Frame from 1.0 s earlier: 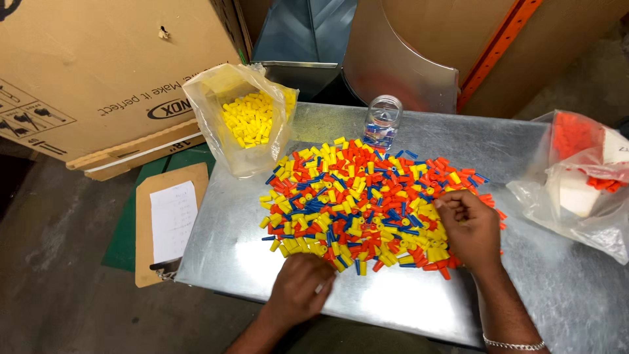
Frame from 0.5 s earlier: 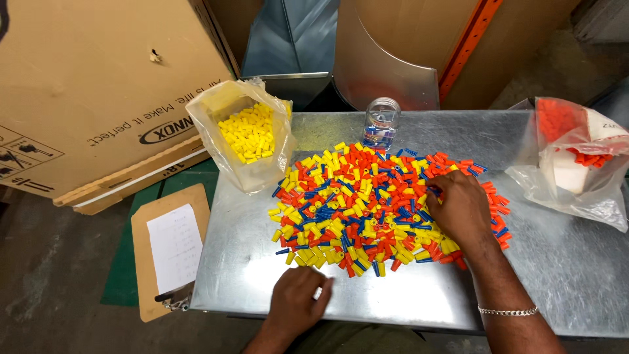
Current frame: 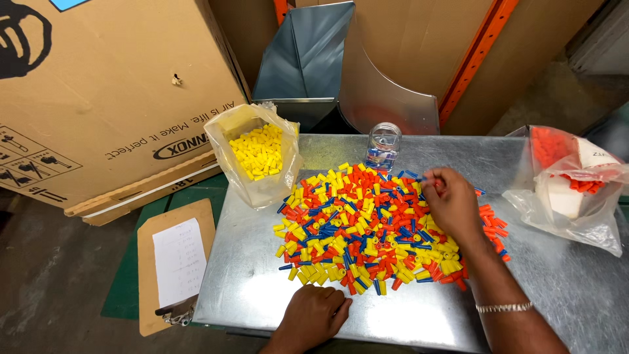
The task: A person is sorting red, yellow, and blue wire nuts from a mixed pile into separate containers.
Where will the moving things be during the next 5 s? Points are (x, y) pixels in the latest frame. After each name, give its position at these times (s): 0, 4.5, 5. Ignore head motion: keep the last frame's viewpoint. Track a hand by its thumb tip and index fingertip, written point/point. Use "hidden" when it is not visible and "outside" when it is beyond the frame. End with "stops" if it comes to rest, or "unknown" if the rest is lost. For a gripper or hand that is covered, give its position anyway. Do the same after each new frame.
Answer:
right hand: (424, 182)/(426, 178) (537, 195)/(538, 191) (580, 193)/(592, 184)

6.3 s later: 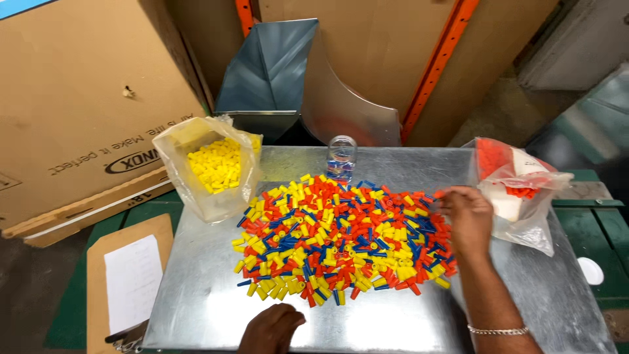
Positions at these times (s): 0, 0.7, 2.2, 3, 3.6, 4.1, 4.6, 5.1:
left hand: (307, 325)/(306, 321) (306, 318)/(294, 320) (300, 311)/(290, 317) stops
right hand: (449, 194)/(444, 192) (473, 198)/(472, 190) (521, 197)/(523, 196) (356, 195)/(351, 186) (356, 184)/(352, 180) (224, 164)/(226, 147) (332, 157)/(328, 159) (355, 191)/(352, 183)

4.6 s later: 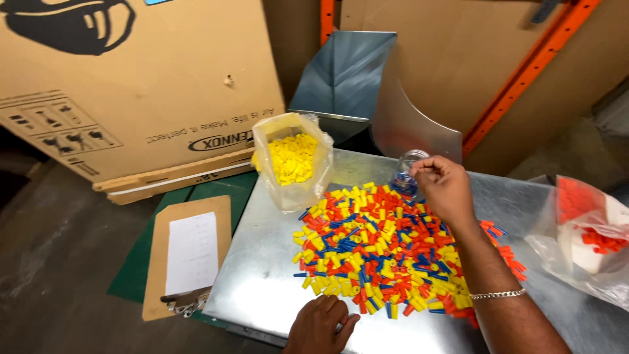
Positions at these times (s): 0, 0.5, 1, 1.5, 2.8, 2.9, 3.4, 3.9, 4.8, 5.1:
yellow wire nut: hidden (421, 206) (425, 203) (393, 210) hidden hidden hidden hidden hidden hidden
yellow wire nut: hidden hidden hidden hidden hidden hidden (445, 203) (585, 257) (406, 195) (330, 143)
right hand: (415, 170)/(410, 172) (425, 208)/(421, 200) (425, 204)/(423, 203) (398, 207)/(394, 205) (449, 202)/(440, 204) (444, 210)/(437, 207) (452, 203)/(446, 207) (594, 257)/(589, 254) (422, 187)/(416, 191) (334, 147)/(330, 142)

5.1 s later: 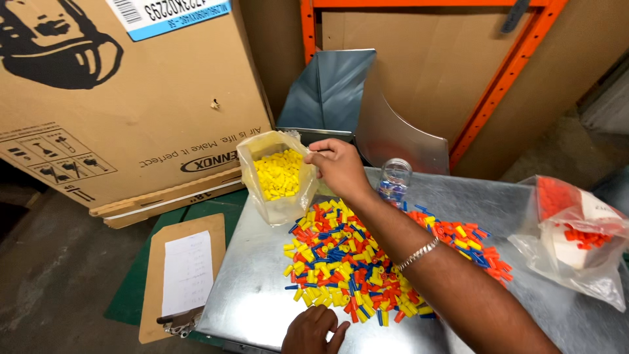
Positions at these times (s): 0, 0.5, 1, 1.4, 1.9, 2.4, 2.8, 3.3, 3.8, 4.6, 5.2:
clear plastic bag of red wire nuts: (576, 234) (576, 234) (576, 234) (576, 234) (576, 234) (576, 234) (583, 235) (628, 195) (611, 207) outside (605, 228)
red wire nut: hidden hidden hidden (416, 217) (446, 229) hidden hidden hidden hidden hidden hidden
right hand: (311, 160)/(308, 155) (408, 200)/(403, 200) (426, 215)/(420, 211) (419, 218)/(419, 218) (450, 227)/(446, 233) (611, 244)/(606, 242) (549, 285)/(558, 257) outside outside outside outside

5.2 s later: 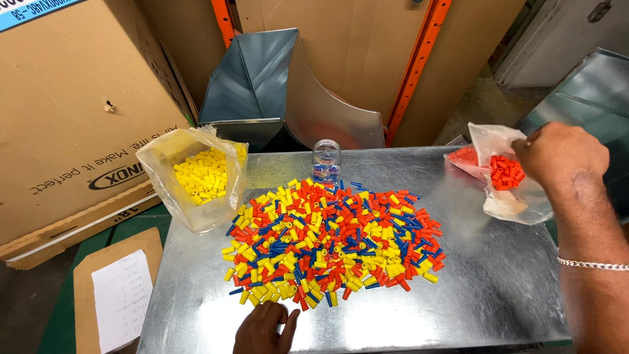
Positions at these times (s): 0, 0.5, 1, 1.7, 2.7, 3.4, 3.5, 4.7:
clear plastic bag of red wire nuts: (501, 173) (496, 182) (492, 181) (479, 156) (481, 161) (515, 175) (510, 177) (492, 160)
right hand: (520, 140)/(535, 149) (494, 153)/(494, 140) (487, 159)/(488, 126) (493, 132)/(507, 132) (522, 142)/(524, 141) (510, 209)/(489, 195) (488, 206)/(468, 198) (503, 182)/(509, 163)

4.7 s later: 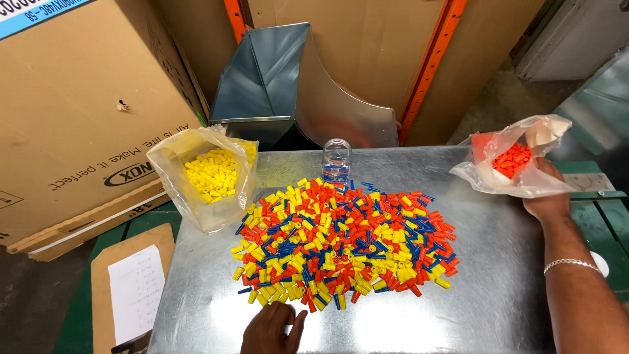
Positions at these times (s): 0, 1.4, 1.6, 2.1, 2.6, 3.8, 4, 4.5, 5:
clear plastic bag of red wire nuts: (511, 160) (498, 168) stops
red wire nut: hidden hidden (382, 201) (532, 160) hidden hidden hidden hidden hidden
right hand: (522, 184)/(529, 163) (383, 201)/(378, 195) (385, 195)/(381, 197) (536, 164)/(533, 161) (460, 168)/(454, 163) (513, 160)/(512, 155) (544, 157)/(543, 147) (401, 176)/(399, 172) (367, 183)/(366, 186)

